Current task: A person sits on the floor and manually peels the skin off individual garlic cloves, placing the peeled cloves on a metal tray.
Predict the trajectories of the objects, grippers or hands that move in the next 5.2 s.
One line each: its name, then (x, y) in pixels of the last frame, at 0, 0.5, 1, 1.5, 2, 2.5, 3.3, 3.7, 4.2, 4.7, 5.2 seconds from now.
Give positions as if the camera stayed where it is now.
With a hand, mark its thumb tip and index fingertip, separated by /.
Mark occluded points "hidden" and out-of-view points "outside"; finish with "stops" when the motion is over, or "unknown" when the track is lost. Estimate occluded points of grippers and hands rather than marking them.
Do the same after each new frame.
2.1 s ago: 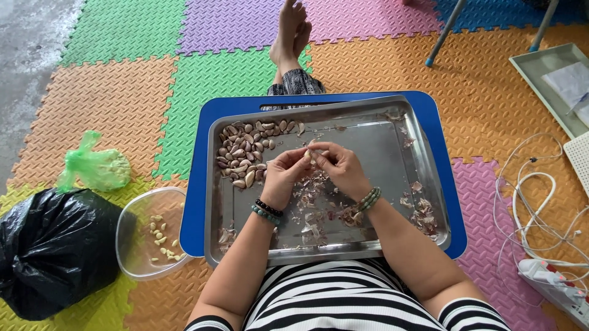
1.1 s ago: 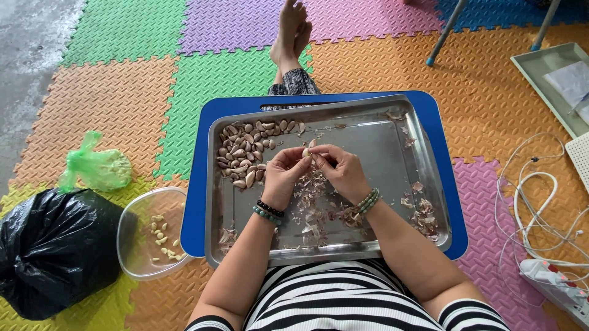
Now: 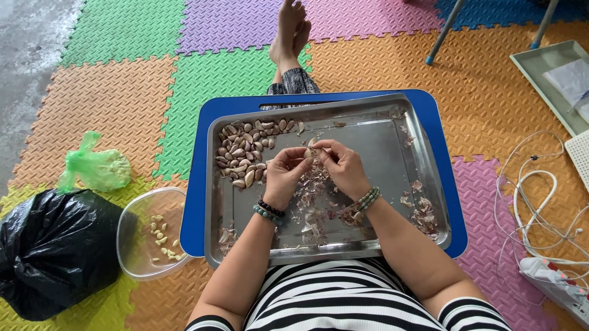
left hand: (316, 159)/(307, 149) (312, 156)/(307, 148) (307, 154)/(306, 148) (309, 156)/(309, 151) (308, 153)/(307, 146) (308, 156)/(306, 149) (307, 156)/(307, 149) (303, 155)/(307, 149) (302, 155)/(308, 151) (307, 158)/(309, 150) (307, 157)/(307, 148)

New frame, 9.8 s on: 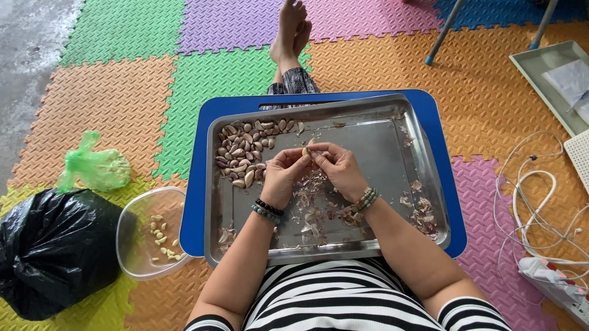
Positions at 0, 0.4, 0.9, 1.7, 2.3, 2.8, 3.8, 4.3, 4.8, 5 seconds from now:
small black-handled knife: hidden hidden hidden hidden hidden hidden (329, 158) (325, 166) (341, 149) (355, 163)
left hand: (311, 155)/(307, 149) (309, 156)/(304, 151) (311, 155)/(307, 150) (302, 154)/(301, 144) (299, 153)/(299, 141) (305, 156)/(305, 143) (154, 201)/(142, 195) (249, 135)/(245, 121) (290, 131)/(291, 125) (297, 147)/(300, 144)
right hand: (311, 151)/(306, 145) (319, 147)/(314, 143) (311, 151)/(306, 144) (325, 143)/(321, 139) (319, 149)/(319, 142) (313, 152)/(309, 147) (311, 157)/(313, 159) (313, 172)/(315, 169) (330, 147)/(331, 136) (324, 157)/(321, 140)

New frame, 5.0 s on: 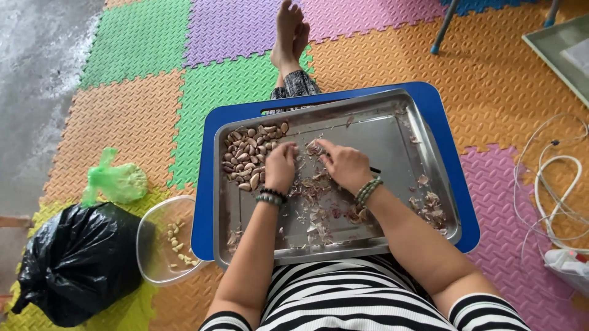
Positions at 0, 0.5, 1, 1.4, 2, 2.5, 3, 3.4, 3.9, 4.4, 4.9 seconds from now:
left hand: (296, 150)/(299, 147) (297, 158)/(297, 153) (301, 159)/(301, 152) (302, 159)/(302, 153) (305, 159)/(302, 153) (309, 161)/(304, 151) (303, 158)/(300, 151) (303, 159)/(300, 152) (304, 161)/(301, 155) stops
right hand: (323, 158)/(319, 142) (322, 155)/(324, 143) (311, 156)/(303, 151) (310, 157)/(303, 152) (311, 155)/(306, 152) (314, 153)/(310, 151) (320, 148)/(315, 147) (308, 162)/(302, 154) (308, 160)/(302, 155) (313, 156)/(306, 153) (317, 155)/(312, 153)

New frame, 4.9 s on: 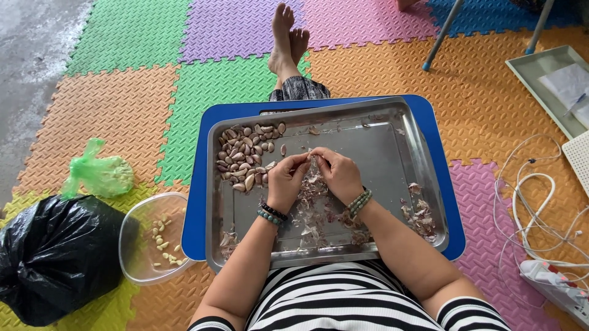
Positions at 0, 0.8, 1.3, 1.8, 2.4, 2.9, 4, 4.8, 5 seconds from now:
right hand: (318, 157)/(313, 155) (312, 158)/(308, 151) (314, 158)/(307, 154) (314, 156)/(310, 153) (315, 155)/(312, 153) (320, 153)/(317, 150) (313, 157)/(307, 153) (314, 154)/(311, 151) (326, 148)/(322, 144)

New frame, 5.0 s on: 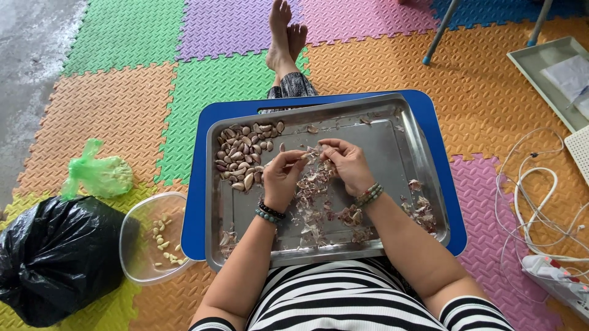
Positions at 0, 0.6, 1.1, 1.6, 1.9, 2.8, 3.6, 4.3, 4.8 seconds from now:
right hand: (324, 146)/(320, 142) (307, 158)/(302, 151) (308, 157)/(302, 151) (313, 152)/(307, 150) (306, 158)/(303, 149) (309, 156)/(305, 152) (316, 150)/(312, 148) (309, 154)/(305, 150) (314, 155)/(306, 151)

